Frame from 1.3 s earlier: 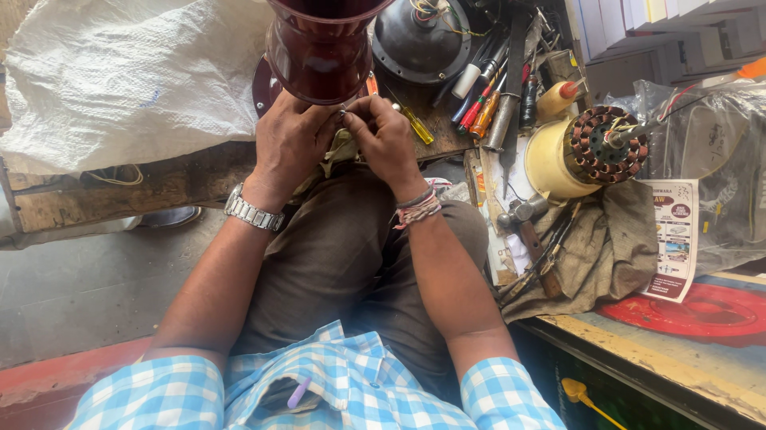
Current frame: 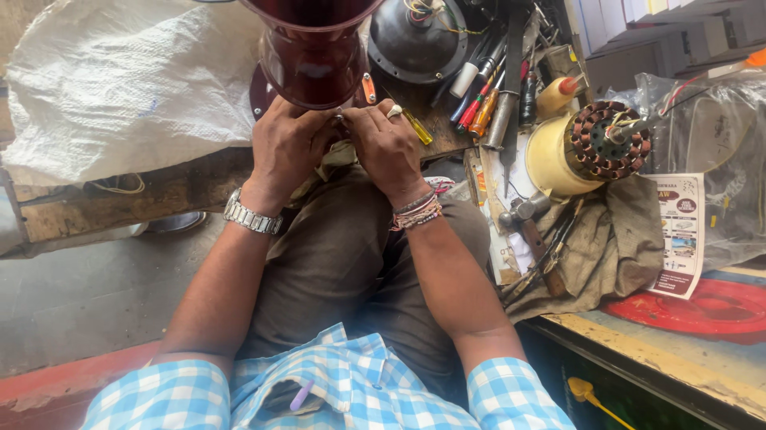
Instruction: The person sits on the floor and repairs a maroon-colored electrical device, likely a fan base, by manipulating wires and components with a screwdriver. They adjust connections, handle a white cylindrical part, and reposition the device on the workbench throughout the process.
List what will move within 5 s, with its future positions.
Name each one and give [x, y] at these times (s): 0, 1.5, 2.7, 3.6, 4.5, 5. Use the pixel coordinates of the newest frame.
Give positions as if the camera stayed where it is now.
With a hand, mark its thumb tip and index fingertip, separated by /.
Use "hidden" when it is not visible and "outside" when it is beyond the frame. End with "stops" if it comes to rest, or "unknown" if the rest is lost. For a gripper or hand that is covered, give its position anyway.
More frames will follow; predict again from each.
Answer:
left hand: [334, 123]/[336, 108] [321, 133]/[327, 118] [322, 111]/[321, 99] stops
right hand: [348, 122]/[349, 111] [336, 120]/[332, 109] [340, 122]/[342, 114] [331, 141]/[328, 131] [335, 114]/[331, 117] [334, 116]/[338, 105]

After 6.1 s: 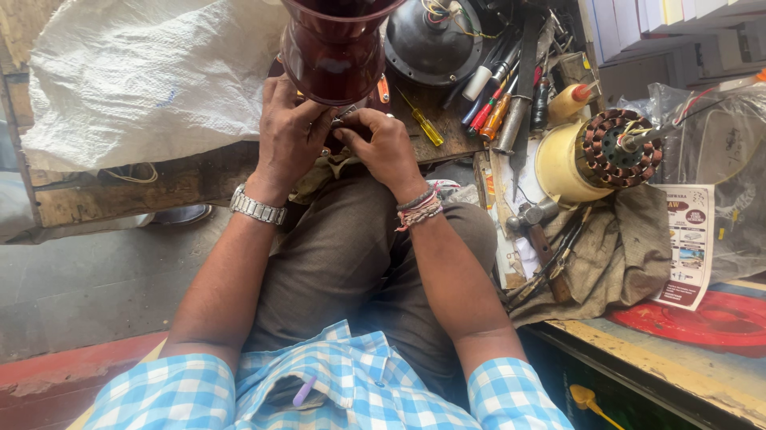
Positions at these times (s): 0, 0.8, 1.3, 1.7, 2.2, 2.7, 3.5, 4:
maroon fan housing: [334, 63] [334, 61] [333, 61] [331, 62] [324, 56] [316, 56] stops
yellow screwdriver: [423, 123] [423, 123] [423, 123] [423, 123] [417, 109] [383, 121] [367, 116] [378, 117]
right hand: [338, 133]/[342, 120] [341, 130]/[338, 129] [339, 142]/[336, 125] [372, 130]/[370, 115] [412, 125]/[421, 106] [378, 123]/[381, 108] [366, 114]/[370, 110] [362, 111]/[374, 111]

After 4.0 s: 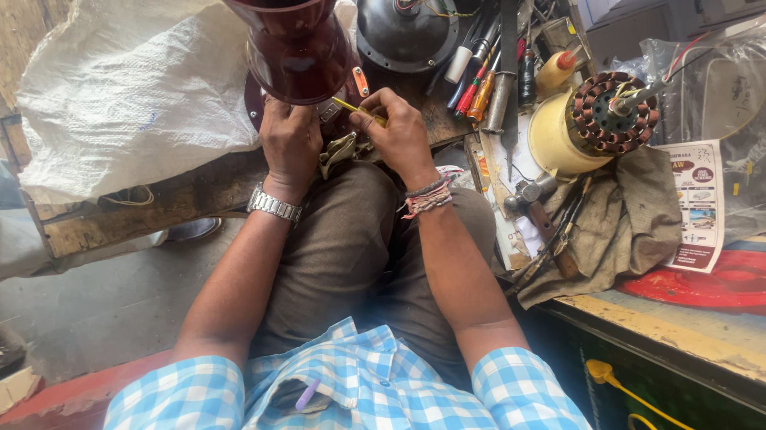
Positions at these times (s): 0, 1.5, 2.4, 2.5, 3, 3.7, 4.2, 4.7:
yellow screwdriver: [363, 112] [359, 113] [366, 114] [366, 110] [365, 118] [357, 106] stops
left hand: [308, 108]/[315, 86] [315, 104]/[320, 81] [314, 107]/[319, 83] [313, 107]/[318, 82] [316, 120]/[312, 99] [324, 114]/[326, 92] stops
right hand: [349, 108]/[362, 106] [362, 102]/[367, 116] [354, 113]/[361, 105] [357, 113]/[364, 106] [364, 128]/[369, 124] [338, 112]/[334, 107] [337, 108]/[334, 94] [336, 112]/[329, 92]

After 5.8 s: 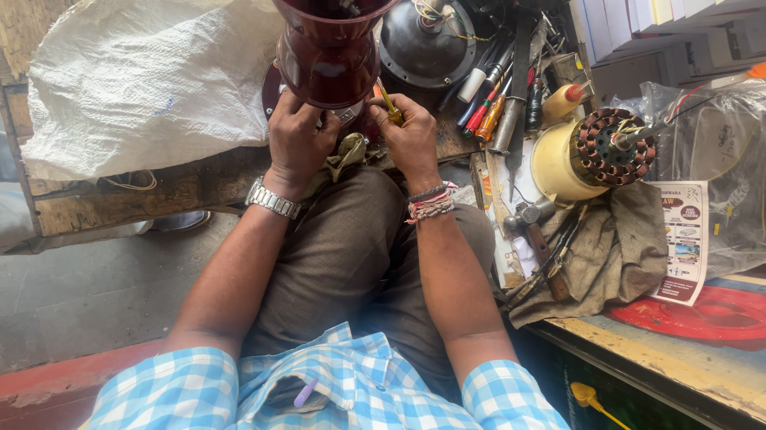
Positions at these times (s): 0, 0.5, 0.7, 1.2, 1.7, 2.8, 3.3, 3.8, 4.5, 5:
yellow screwdriver: [390, 109] [389, 111] [385, 110] [373, 125] [374, 124] [374, 120] [366, 119] [372, 121] [373, 121] [373, 114]
right hand: [372, 107]/[373, 103] [373, 112]/[373, 106] [370, 117]/[376, 101] [362, 130]/[374, 118] [361, 127]/[373, 115] [360, 124]/[379, 108] [369, 111]/[371, 122] [365, 120]/[374, 117] [360, 124]/[373, 114] [363, 118]/[379, 107]

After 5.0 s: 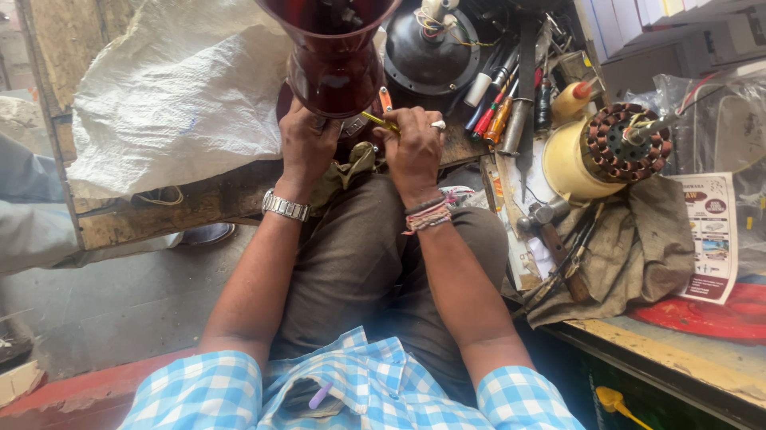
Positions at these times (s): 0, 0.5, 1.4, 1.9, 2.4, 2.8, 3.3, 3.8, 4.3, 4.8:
yellow screwdriver: [384, 123] [382, 127] [383, 128] [375, 122] [373, 127] [373, 125] [366, 128] [366, 125] [403, 122] [428, 131]
left hand: [341, 114]/[339, 98] [339, 118]/[337, 99] [340, 114]/[337, 99] [340, 111]/[337, 98] [342, 110]/[339, 98] [340, 110]/[338, 95] [336, 111]/[332, 96] [342, 112]/[338, 97] [326, 130]/[322, 124] [357, 70]/[312, 12]
right hand: [374, 128]/[390, 116] [371, 136]/[391, 124] [374, 125]/[385, 122] [374, 121]/[384, 123] [376, 121]/[379, 131] [376, 120]/[380, 130] [367, 124]/[368, 122] [371, 126]/[371, 125] [402, 130]/[405, 122] [431, 147]/[433, 116]

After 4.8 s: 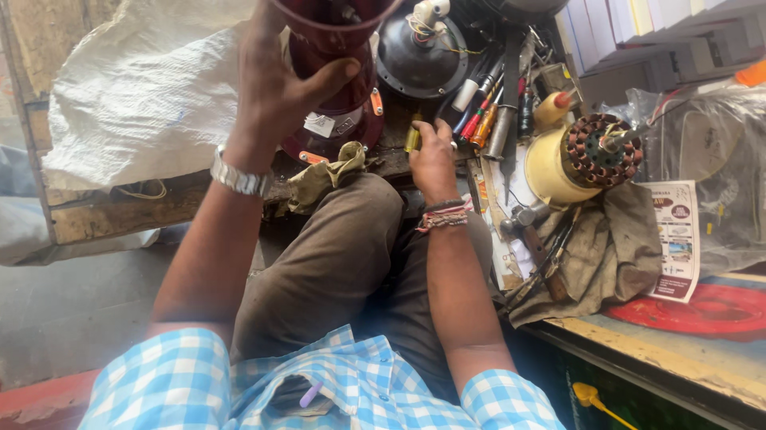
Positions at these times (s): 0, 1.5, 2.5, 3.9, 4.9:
yellow screwdriver: [414, 135] [393, 121] [393, 121] [393, 121] hidden
black electrical wire: hidden hidden [318, 26] [318, 26] [399, 101]
left hand: [350, 70]/[307, 10] [346, 79]/[334, 45] [310, 111]/[288, 76] [321, 103]/[276, 65] [442, 132]/[442, 138]
right hand: [417, 150]/[419, 120] [405, 128]/[408, 118] [399, 131]/[406, 115] [392, 147]/[400, 126] [451, 159]/[457, 148]

